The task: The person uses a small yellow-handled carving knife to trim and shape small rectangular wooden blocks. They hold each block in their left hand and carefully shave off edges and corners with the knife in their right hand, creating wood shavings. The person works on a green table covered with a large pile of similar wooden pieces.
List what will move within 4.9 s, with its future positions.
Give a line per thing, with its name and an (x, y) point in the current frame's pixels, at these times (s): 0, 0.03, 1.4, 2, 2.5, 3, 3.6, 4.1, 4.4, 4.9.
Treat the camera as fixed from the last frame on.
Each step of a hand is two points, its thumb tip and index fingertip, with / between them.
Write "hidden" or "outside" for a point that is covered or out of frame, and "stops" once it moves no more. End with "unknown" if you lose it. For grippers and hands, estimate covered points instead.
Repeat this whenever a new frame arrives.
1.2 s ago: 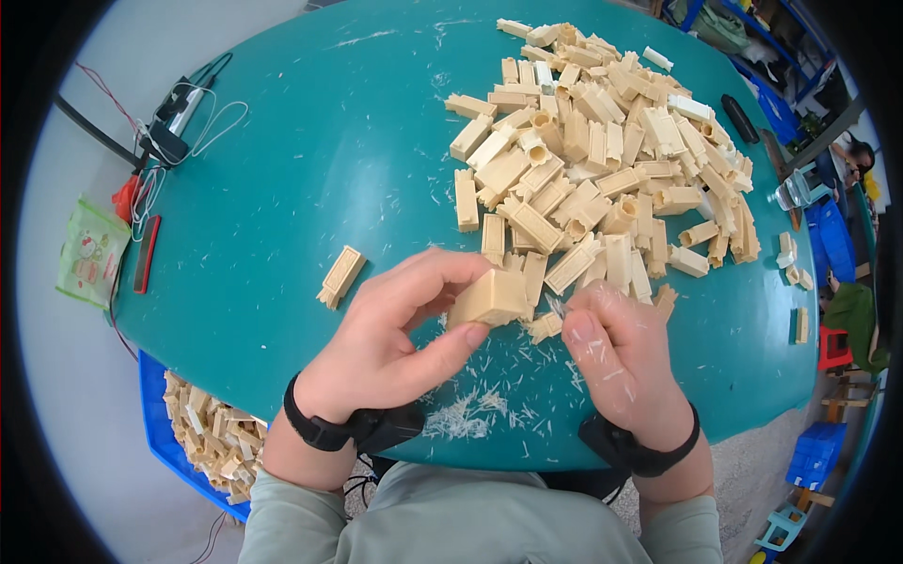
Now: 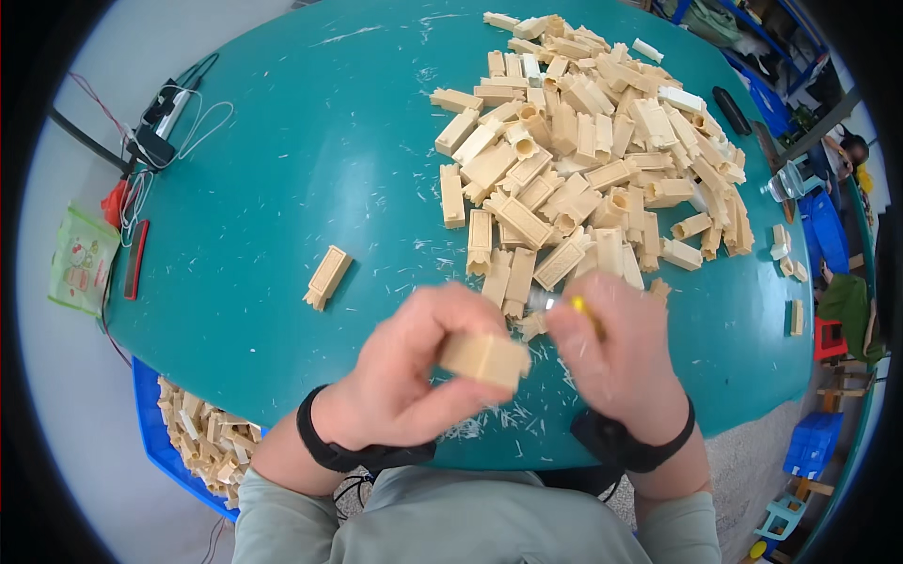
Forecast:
beige rectangular block: (484, 360) (487, 375) (458, 334) (459, 344) (464, 348) (508, 424) (476, 356) (476, 359) (498, 394) (485, 333)
yellow-handled carving knife: (578, 309) (583, 296) (555, 347) (557, 356) (558, 353) (577, 306) (559, 363) (564, 349) (595, 293) (592, 367)
left hand: (501, 392)/(491, 329) (502, 402)/(496, 336) (493, 361)/(459, 309) (490, 375)/(461, 311) (493, 378)/(468, 318) (513, 427)/(505, 386) (500, 388)/(487, 331) (503, 388)/(493, 337) (510, 413)/(506, 365) (497, 354)/(498, 303)
right hand: (538, 318)/(570, 314) (544, 304)/(575, 305) (509, 361)/(548, 354) (510, 378)/(553, 360) (509, 375)/(555, 351) (533, 324)/(571, 321) (514, 387)/(557, 361) (520, 371)/(567, 348) (550, 315)/(585, 312) (516, 363)/(529, 323)

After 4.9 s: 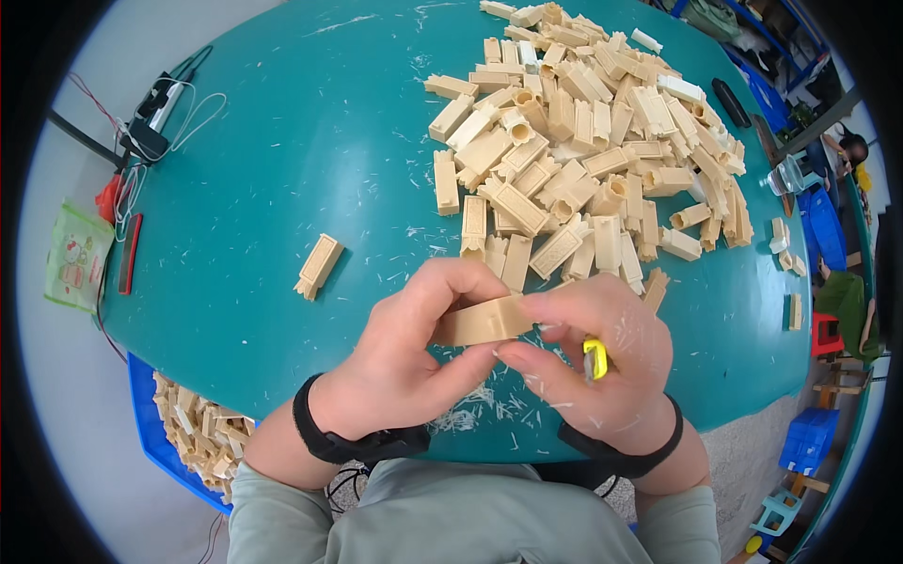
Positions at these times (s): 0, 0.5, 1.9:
beige rectangular block: (483, 321) (456, 266) (480, 309)
yellow-handled carving knife: (594, 358) (588, 324) (604, 331)
left hand: (495, 344)/(496, 290) (473, 295)/(446, 235) (485, 327)/(456, 277)
right hand: (515, 353)/(529, 311) (514, 347)/(534, 307) (532, 349)/(556, 321)

